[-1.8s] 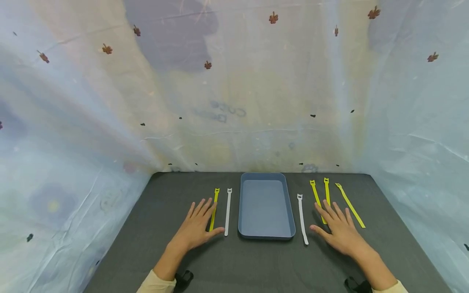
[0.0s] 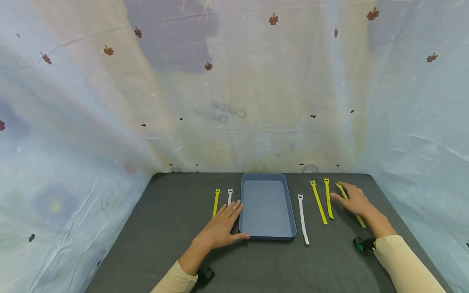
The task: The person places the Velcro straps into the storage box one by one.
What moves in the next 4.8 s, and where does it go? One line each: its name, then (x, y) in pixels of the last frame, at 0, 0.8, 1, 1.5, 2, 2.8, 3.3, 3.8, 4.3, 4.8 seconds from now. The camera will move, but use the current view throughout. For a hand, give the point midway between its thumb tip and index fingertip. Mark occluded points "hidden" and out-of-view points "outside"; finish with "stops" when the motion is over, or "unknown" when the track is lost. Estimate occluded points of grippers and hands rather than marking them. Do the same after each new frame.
yellow Velcro strap: (351, 205) (351, 205) (350, 206) (350, 206) (348, 204) (332, 201) (310, 200) (295, 197) (275, 197) (259, 202)
right hand: (333, 190) (342, 192) (342, 194) (341, 195) (337, 192) (320, 188) (302, 188) (290, 184) (273, 187) (257, 189)

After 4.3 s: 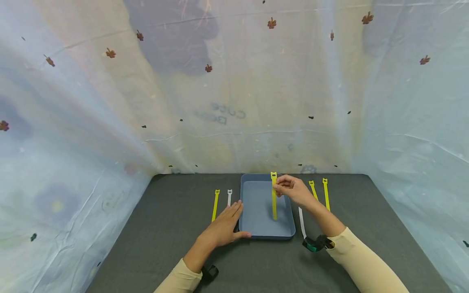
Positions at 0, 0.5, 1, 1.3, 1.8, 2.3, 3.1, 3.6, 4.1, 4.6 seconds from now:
yellow Velcro strap: (274, 196) (258, 202) (252, 202) (250, 202) (248, 203) (248, 203) stops
right hand: (272, 187) (256, 189) (250, 188) (247, 189) (247, 191) (246, 193) (246, 195) (247, 195) (248, 194) (259, 191)

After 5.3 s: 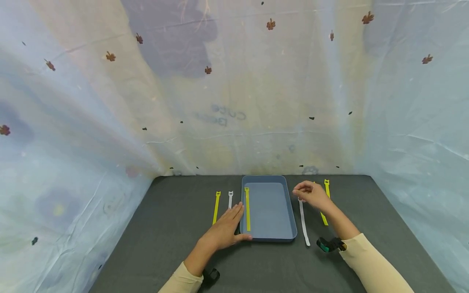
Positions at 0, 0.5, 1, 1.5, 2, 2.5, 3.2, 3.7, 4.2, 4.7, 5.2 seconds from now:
yellow Velcro strap: (328, 197) (328, 197) (328, 197) (328, 197) (329, 201) (330, 200) (331, 200) (332, 200) (333, 198) (329, 196) (313, 193)
right hand: (292, 192) (311, 189) (324, 189) (328, 192) (328, 192) (328, 192) (327, 193) (328, 191) (329, 187) (323, 181) (311, 178)

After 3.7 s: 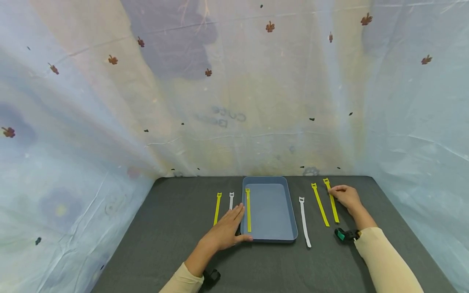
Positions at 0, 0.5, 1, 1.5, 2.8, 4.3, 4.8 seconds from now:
yellow Velcro strap: (333, 201) (333, 199) (330, 197) (313, 194) (275, 203) (258, 208) (255, 209)
right hand: (329, 192) (330, 188) (324, 182) (312, 179) (274, 188) (255, 195) (253, 198)

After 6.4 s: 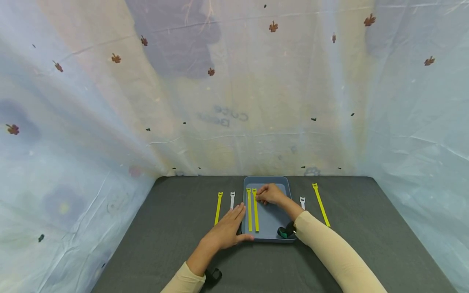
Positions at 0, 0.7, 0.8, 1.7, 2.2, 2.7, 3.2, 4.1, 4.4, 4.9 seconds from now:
right hand: (254, 198) (258, 196) (260, 195) (289, 187) (308, 187) (319, 189) (318, 194) stops

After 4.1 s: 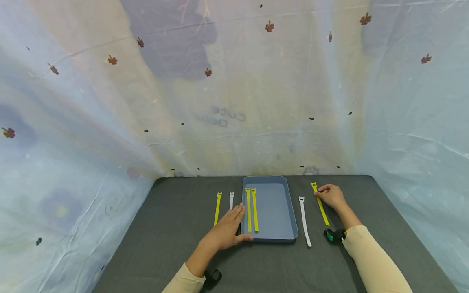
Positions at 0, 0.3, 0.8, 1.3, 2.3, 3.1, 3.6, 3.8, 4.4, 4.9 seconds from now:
yellow Velcro strap: (321, 204) (323, 205) (324, 204) (326, 205) (324, 203) (301, 198) (286, 201) (278, 203) (264, 207) (260, 209)
right hand: (316, 194) (316, 195) (316, 195) (316, 195) (317, 191) (301, 180) (289, 181) (282, 184) (266, 191) (261, 193)

